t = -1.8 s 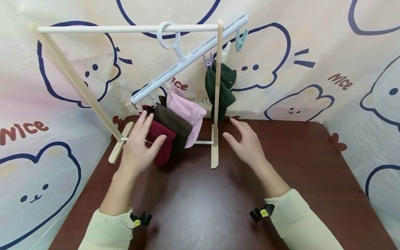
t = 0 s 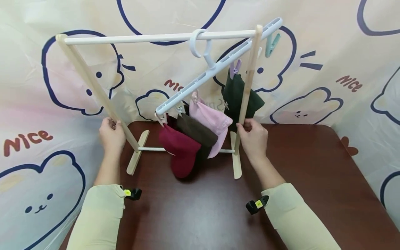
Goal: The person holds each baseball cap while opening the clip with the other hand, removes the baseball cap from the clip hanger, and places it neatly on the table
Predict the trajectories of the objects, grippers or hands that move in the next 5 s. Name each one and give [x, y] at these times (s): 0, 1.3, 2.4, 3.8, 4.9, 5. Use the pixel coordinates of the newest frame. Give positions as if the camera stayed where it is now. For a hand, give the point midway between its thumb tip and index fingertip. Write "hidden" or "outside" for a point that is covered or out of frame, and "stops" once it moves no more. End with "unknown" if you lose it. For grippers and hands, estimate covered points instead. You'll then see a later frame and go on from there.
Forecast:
wooden rack with white rails: [159, 37] [263, 35] [296, 34] [302, 33] stops
pale blue clip hanger: [216, 69] [296, 74] [320, 73] [304, 74] [292, 74] [291, 74]
burgundy baseball cap: [180, 149] [264, 167] [291, 168] [264, 169] [242, 165] [242, 165]
dark brown baseball cap: [198, 135] [269, 134] [285, 135] [276, 136] stops
left hand: [112, 119] [175, 120] [197, 117] [233, 132] [230, 127] [229, 126]
right hand: [236, 123] [311, 127] [333, 129] [270, 121] [226, 126] [224, 126]

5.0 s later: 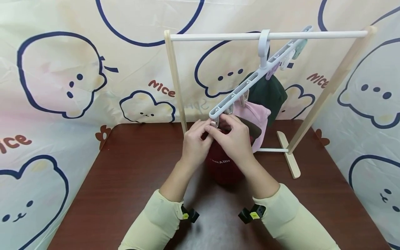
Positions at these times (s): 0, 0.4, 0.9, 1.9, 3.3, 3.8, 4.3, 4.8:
left hand: [211, 123] [212, 124] [210, 130] [211, 136] [211, 137] [210, 137] [209, 137] [210, 140]

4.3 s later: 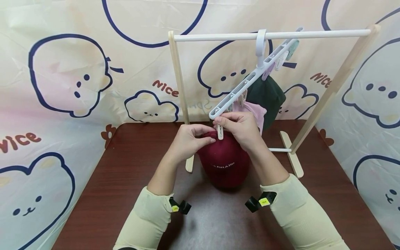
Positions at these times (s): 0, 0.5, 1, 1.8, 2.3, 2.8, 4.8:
burgundy baseball cap: [224, 161] [225, 162] [220, 165] [193, 165] [168, 158] [153, 145] [136, 135]
left hand: [212, 136] [213, 139] [208, 143] [177, 142] [149, 136] [127, 126] [113, 128]

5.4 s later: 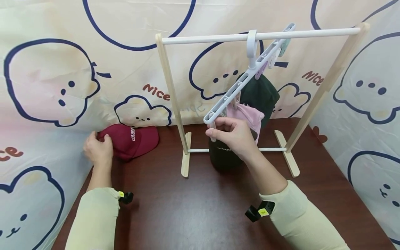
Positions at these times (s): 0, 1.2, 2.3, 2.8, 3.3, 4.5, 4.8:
dark brown baseball cap: [224, 153] [224, 153] [224, 153] [224, 153] [224, 153] [224, 153] [236, 159]
left hand: [98, 133] [207, 134] [204, 135] [202, 130] [221, 141] [217, 130] [218, 127]
right hand: [204, 128] [205, 126] [220, 110] [215, 110] stops

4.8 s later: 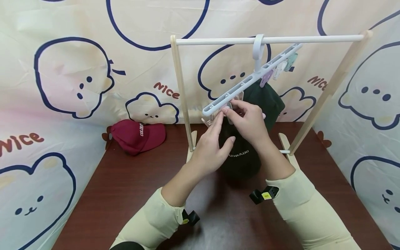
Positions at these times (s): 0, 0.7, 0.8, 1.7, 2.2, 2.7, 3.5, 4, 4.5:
dark brown baseball cap: [240, 151] [241, 150] [241, 151] [239, 154] [239, 153] [235, 154] [235, 155] [236, 156] [231, 160]

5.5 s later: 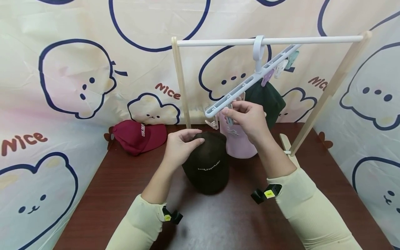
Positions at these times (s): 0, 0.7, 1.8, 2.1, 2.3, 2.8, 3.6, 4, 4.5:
dark brown baseball cap: [207, 162] [177, 159] [132, 165] stops
left hand: [198, 135] [154, 136] [99, 153] [98, 155] [98, 155] [98, 148] [163, 124] [208, 123] [210, 119]

